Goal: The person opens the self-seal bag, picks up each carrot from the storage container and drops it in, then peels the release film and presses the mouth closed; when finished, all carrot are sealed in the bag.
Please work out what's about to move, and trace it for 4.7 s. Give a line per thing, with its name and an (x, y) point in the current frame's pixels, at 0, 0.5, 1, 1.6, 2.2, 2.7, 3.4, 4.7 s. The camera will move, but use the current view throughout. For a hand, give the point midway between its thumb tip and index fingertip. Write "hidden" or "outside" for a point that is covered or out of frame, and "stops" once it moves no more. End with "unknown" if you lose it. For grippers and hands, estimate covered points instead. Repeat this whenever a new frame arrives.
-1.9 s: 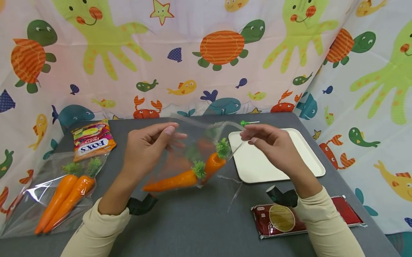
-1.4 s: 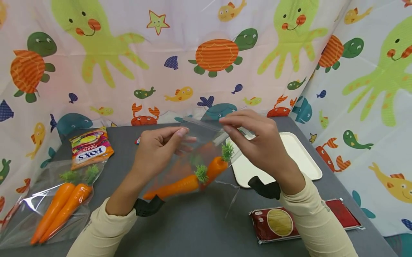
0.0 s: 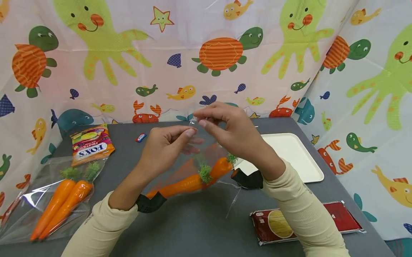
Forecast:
right hand: (199, 121) (199, 125) (202, 125) (205, 120) (208, 123) (200, 131) (207, 131) (217, 119)

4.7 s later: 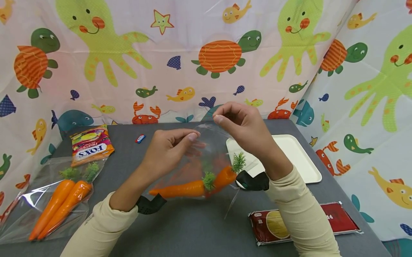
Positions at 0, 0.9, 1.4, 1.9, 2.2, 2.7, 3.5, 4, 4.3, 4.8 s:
clear self-seal bag with two carrots: (196, 164) (195, 166) (194, 166) (194, 166) (195, 165) (195, 166) (197, 165) (196, 163) (193, 162) (181, 159)
thin clear release film strip: hidden hidden hidden hidden hidden hidden (218, 123) (221, 130) (223, 130) (225, 130)
left hand: (202, 137) (203, 137) (203, 137) (202, 139) (202, 138) (202, 138) (200, 139) (196, 137) (192, 135) (176, 130)
right hand: (215, 120) (203, 124) (202, 128) (203, 129) (203, 130) (206, 128) (223, 115) (224, 118) (231, 119) (241, 121)

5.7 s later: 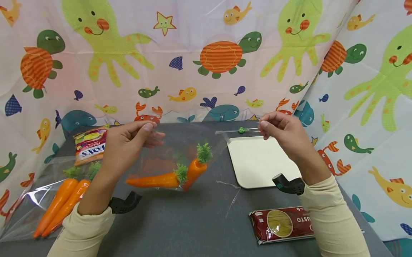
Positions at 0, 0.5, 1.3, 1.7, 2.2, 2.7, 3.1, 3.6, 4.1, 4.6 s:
thin clear release film strip: (238, 131) (246, 132) (259, 135) (280, 167) (265, 182) (238, 191) (225, 194) (225, 197) (229, 198) (229, 198)
right hand: (261, 124) (274, 125) (294, 126) (291, 132) (253, 156) (227, 167) (218, 173) (222, 173) (223, 159) (221, 142)

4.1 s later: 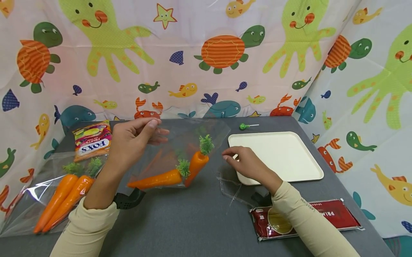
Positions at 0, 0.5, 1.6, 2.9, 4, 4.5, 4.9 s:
clear self-seal bag with two carrots: (175, 153) (176, 153) (186, 156) (197, 166) stops
left hand: (163, 123) (166, 124) (164, 128) (166, 142) (168, 135) (165, 139) (167, 138)
right hand: (224, 156) (223, 139) (230, 141) (238, 139) (242, 144) stops

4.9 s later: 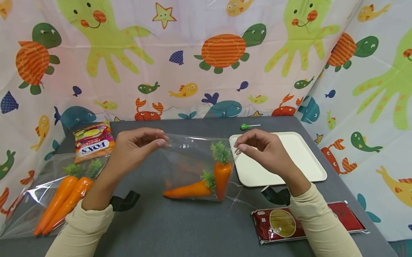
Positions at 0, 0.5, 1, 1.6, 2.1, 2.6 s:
clear self-seal bag with two carrots: (196, 168) (197, 166) (196, 166) (196, 167) (180, 184) (174, 190)
left hand: (166, 140) (166, 137) (172, 139) (178, 148) (164, 151) (156, 152)
right hand: (241, 146) (238, 141) (230, 144) (229, 146) (213, 150) (196, 148)

